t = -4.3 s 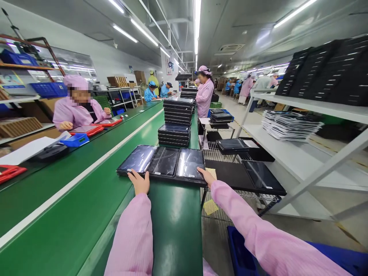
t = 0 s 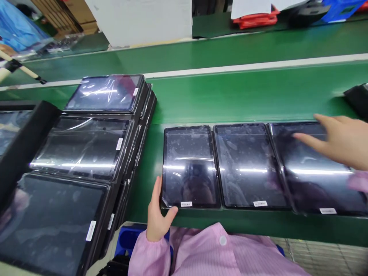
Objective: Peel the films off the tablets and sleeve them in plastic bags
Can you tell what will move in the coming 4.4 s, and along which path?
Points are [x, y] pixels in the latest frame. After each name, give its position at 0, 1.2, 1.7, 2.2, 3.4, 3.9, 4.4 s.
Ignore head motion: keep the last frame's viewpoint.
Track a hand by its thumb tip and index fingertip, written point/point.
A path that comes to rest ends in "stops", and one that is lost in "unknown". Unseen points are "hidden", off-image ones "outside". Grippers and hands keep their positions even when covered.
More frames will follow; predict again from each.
black tablet: [319, 167] hidden hidden hidden [312, 162] stops
clear protective film: [190, 166] hidden hidden hidden [192, 164] [213, 160] [189, 153]
left hand: [174, 201]/[158, 178] [167, 205]/[154, 178] [160, 206]/[154, 178] [163, 211]/[154, 180] [167, 193]/[163, 193] [166, 194]/[165, 196] [161, 197]/[162, 198]

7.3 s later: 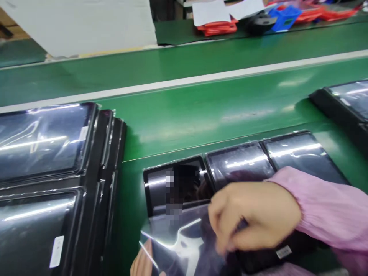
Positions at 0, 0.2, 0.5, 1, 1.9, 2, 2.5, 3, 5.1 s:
clear protective film: [181, 242] [187, 223] [185, 220] [180, 218] stops
clear protective film: [247, 176] [247, 176] [247, 176] [247, 176] [303, 208] [311, 204] [314, 205] [302, 209] hidden
right hand: [225, 249]/[220, 261] [201, 164]/[189, 147] [216, 144]/[208, 136] [249, 146]/[241, 145] [270, 145]/[280, 151] [268, 143]/[278, 149] [270, 144]/[280, 148] [272, 149]/[282, 149] unknown

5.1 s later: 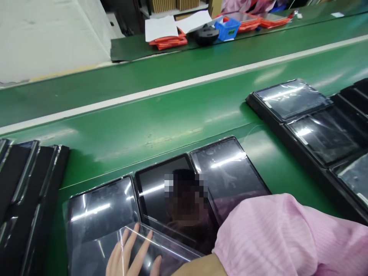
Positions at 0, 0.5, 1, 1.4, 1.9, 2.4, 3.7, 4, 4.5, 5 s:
clear protective film: hidden [168, 214] [177, 219] stops
clear protective film: [231, 178] [231, 178] [231, 178] [231, 178] [231, 178] [231, 178] [231, 193] [240, 204] [275, 203] [288, 209]

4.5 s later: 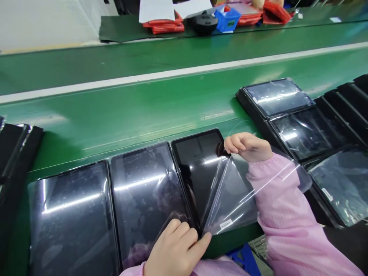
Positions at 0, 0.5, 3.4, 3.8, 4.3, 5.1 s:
clear protective film: [247, 192] [259, 198] hidden hidden hidden hidden
stack of three black tablets: hidden hidden [144, 237] [157, 208] [154, 202] [154, 203]
left hand: [203, 238]/[208, 234] [202, 238]/[208, 235] outside/[123, 261] [123, 237]/[110, 262] [122, 225]/[129, 202] [110, 216]/[127, 207]
right hand: [237, 143]/[246, 150] [271, 162]/[273, 164] [160, 210]/[163, 195] [170, 179]/[181, 181] [171, 180]/[178, 172] [174, 176]/[180, 171]

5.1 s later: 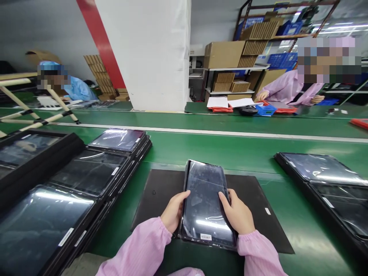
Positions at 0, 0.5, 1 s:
stack of three black tablets: [207, 203] [215, 190] [218, 183]
left hand: [193, 191]/[194, 195] [203, 200]/[200, 188] [189, 190]/[187, 182]
right hand: [221, 192]/[223, 194] [227, 187]/[224, 184] [216, 193]/[221, 193]

